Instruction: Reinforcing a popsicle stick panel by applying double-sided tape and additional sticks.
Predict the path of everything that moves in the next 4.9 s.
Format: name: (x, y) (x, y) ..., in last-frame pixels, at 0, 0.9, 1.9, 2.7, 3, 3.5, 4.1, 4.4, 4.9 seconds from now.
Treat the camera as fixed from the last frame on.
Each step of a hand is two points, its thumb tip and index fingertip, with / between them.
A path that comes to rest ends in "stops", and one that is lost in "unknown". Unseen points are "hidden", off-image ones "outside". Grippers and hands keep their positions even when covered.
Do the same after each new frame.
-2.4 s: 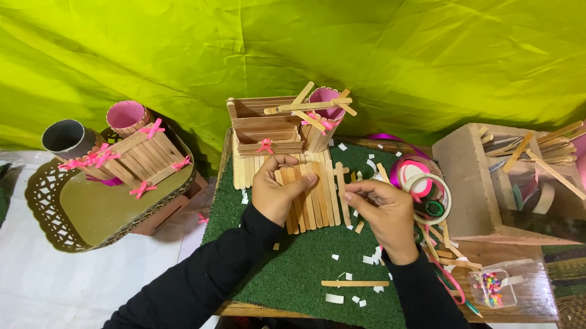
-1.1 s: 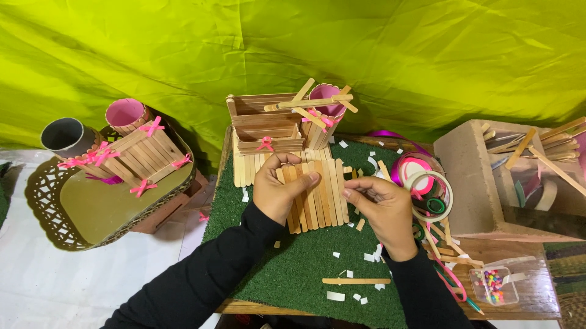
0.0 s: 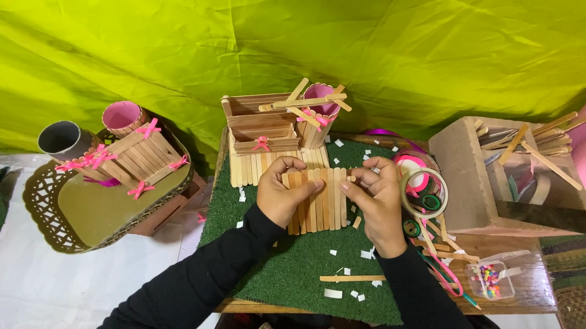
popsicle stick panel: (316, 200) (332, 226) (321, 192) (325, 203) (330, 205) (336, 206) stops
left hand: (317, 182)/(299, 167) (333, 200)/(330, 174) (315, 159)/(314, 154) (319, 174)/(320, 167) (326, 179)/(327, 173) (332, 183)/(331, 177) (332, 185)/(330, 180) (333, 186)/(332, 181) (333, 177)/(332, 176)
right hand: (345, 183)/(369, 164) (340, 197)/(358, 150) (385, 173)/(393, 177) (378, 167)/(375, 162) (392, 147)/(386, 144) (350, 175)/(344, 172) (348, 176)/(344, 173) (349, 177)/(344, 178) (346, 178)/(343, 164)

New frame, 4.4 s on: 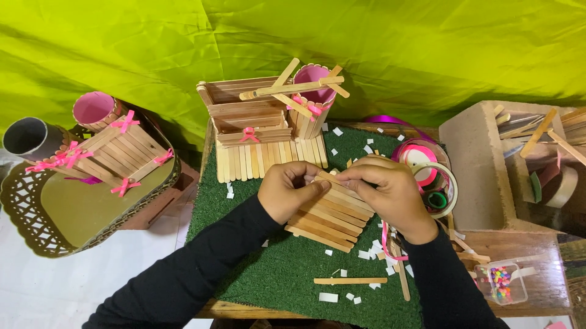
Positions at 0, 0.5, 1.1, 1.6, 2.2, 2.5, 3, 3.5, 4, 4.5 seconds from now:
popsicle stick panel: (331, 214) (329, 214) (334, 215) (335, 209) (330, 203) (324, 199) stops
wooden popsicle stick: (351, 281) (351, 281) (351, 281) (351, 281) (351, 281) (351, 281) (348, 282) (337, 160) (335, 166) (335, 166)
wooden popsicle stick: (343, 184) (348, 189) (351, 190) (344, 182) (399, 156) hidden hidden hidden hidden hidden
left hand: (328, 187)/(327, 180) (327, 177)/(327, 176) (327, 178)/(328, 177) (328, 187)/(321, 177) (324, 180)/(317, 168) (312, 168)/(305, 159) (309, 168)/(306, 161) (314, 172)/(310, 163) stops
right hand: (345, 179)/(339, 180) (341, 180)/(338, 164) (354, 190)/(351, 157) (353, 180)/(352, 165) (411, 157)/(406, 150) (419, 167)/(418, 158) (369, 285)/(376, 288) (356, 169)/(352, 162) (357, 170)/(352, 166) (354, 170)/(350, 167)

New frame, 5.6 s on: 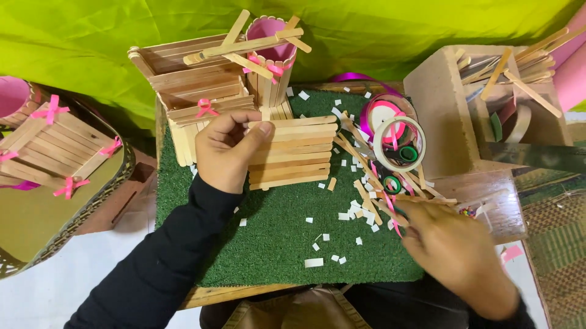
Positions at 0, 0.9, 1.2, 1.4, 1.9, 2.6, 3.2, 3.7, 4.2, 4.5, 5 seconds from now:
popsicle stick panel: (291, 153) (306, 159) (307, 159) (305, 159) (301, 157) (304, 164) (300, 166) (301, 162) (306, 139) (320, 184) (305, 173)
wooden popsicle stick: (394, 215) (299, 121) (301, 122) (302, 122) (302, 123) hidden hidden hidden hidden hidden hidden
left hand: (266, 125)/(262, 119) (289, 133)/(281, 122) (281, 132)/(275, 125) (280, 132)/(274, 125) (278, 126)/(274, 121) (290, 137)/(286, 132) (291, 141)/(290, 134) (287, 135)/(286, 132) (269, 149)/(266, 140) (309, 252)/(315, 251) (257, 221)/(267, 218)
right hand: (414, 231)/(400, 200) (318, 119)/(310, 118) (321, 119)/(313, 117) (323, 119)/(315, 118) (322, 121)/(314, 120) (302, 134)/(290, 105) (296, 138)/(294, 65) (304, 124)/(319, 43) (379, 146)/(366, 137) (348, 180)/(328, 159) (324, 182)/(324, 153)

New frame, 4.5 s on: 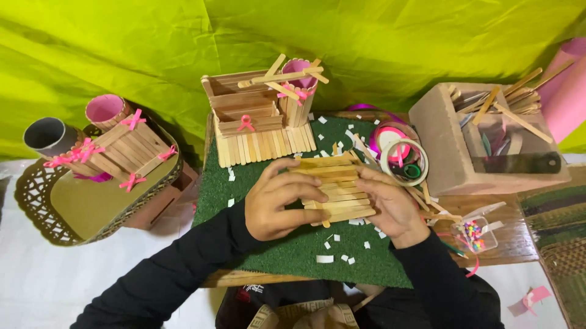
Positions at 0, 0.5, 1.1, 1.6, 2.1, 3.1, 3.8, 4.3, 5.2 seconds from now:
popsicle stick panel: (333, 188) (320, 181) (307, 187) stops
left hand: (321, 217)/(326, 220) (282, 197)/(290, 196) (294, 236)/(280, 192) (296, 247)/(277, 194) (290, 232)/(277, 190) (280, 216)/(278, 205) stops
right hand: (356, 179)/(340, 164) (337, 185)/(338, 163) (307, 197)/(311, 166) (279, 199)/(279, 165) (289, 188)/(279, 179) (290, 192)/(288, 199) stops

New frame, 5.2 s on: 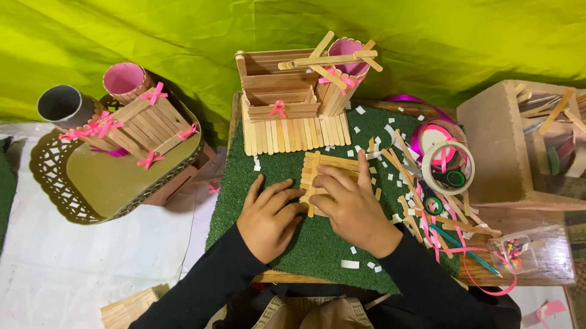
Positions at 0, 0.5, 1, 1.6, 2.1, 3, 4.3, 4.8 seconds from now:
left hand: (301, 215)/(303, 208) (302, 216)/(303, 210) (290, 208)/(288, 214) (311, 222)/(313, 212) (317, 207)/(313, 209) (323, 213)/(309, 216) (309, 204)/(312, 206) (306, 203)/(316, 202)
right hand: (321, 197)/(315, 203) (340, 189)/(319, 192) (428, 205)/(445, 218) (427, 217)/(434, 217) (420, 214)/(426, 217) stops

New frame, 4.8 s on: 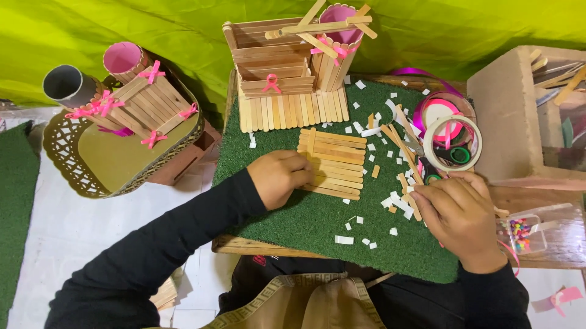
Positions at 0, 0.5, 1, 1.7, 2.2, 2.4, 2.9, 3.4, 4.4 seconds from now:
popsicle stick panel: (331, 164) (331, 164) (331, 164) (325, 163) (324, 161) (324, 162) (320, 164) stops
white double-sided tape roll: (452, 143) (452, 143) (452, 142) (461, 119) (452, 116) stops
black-handled scissors: (419, 152) (419, 152) (419, 152) (419, 152) (426, 163) (423, 160) (454, 170) (356, 201) (344, 200)
left hand: (301, 179)/(311, 178) (303, 179)/(309, 182) (303, 190)/(304, 190) (302, 193)/(315, 187) (298, 185)/(307, 172) (300, 187)/(305, 173) (297, 185)/(296, 166) (298, 185)/(291, 166) (300, 185)/(291, 157)
right hand: (413, 190)/(419, 193) (462, 189)/(457, 181) (446, 180)/(449, 155) (449, 144)/(457, 139) (436, 188)/(439, 159) (434, 183)/(432, 148) (471, 199)/(479, 170) (368, 228)/(360, 191) (352, 219)/(342, 187)

